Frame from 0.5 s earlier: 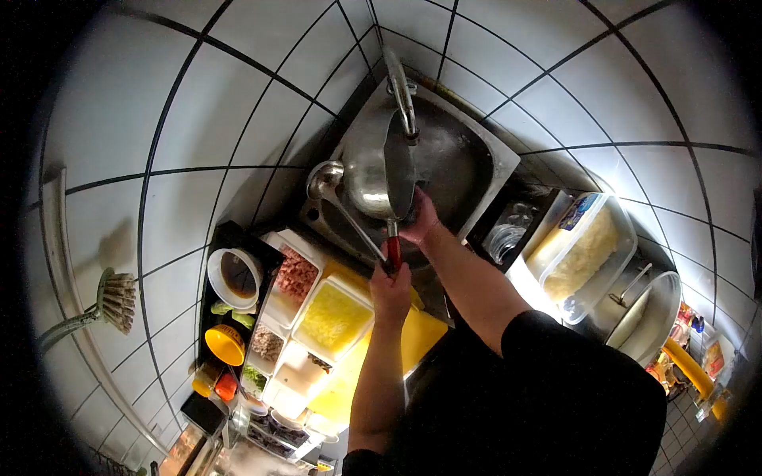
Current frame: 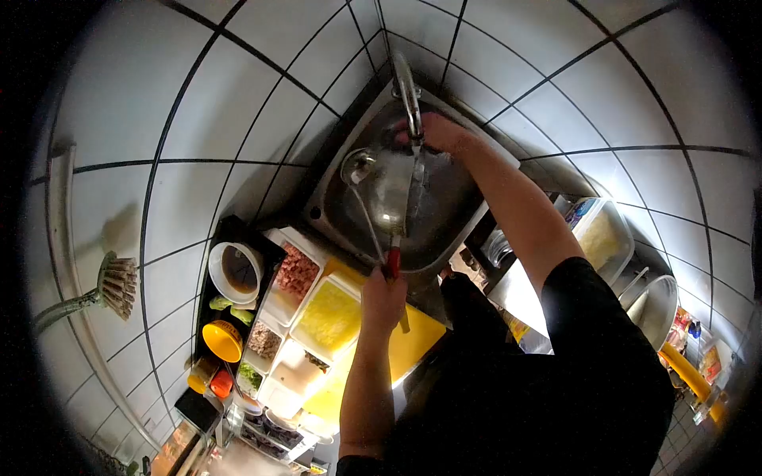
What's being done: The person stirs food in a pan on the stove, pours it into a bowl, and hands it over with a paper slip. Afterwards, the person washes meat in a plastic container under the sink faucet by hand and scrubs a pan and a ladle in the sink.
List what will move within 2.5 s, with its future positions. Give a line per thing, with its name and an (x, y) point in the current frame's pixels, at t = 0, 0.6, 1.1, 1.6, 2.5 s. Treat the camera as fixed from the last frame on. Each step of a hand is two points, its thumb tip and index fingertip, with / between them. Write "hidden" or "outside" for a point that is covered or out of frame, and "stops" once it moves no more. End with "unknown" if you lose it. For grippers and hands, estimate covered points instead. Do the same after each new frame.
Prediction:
steel pan with red handle: (391, 188) (391, 185) (387, 215) (366, 308) (429, 412)
long steel ladle: (368, 219) (369, 221) (391, 245) (375, 327) (410, 422)
left hand: (399, 280)/(392, 273) (404, 283)/(392, 271) (398, 307)/(373, 280) (400, 365)/(368, 343) (418, 439)/(414, 435)
right hand: (399, 136)/(401, 135) (400, 107)/(411, 83) (447, 173)/(441, 157) (461, 261)/(447, 231) (433, 419)/(435, 415)

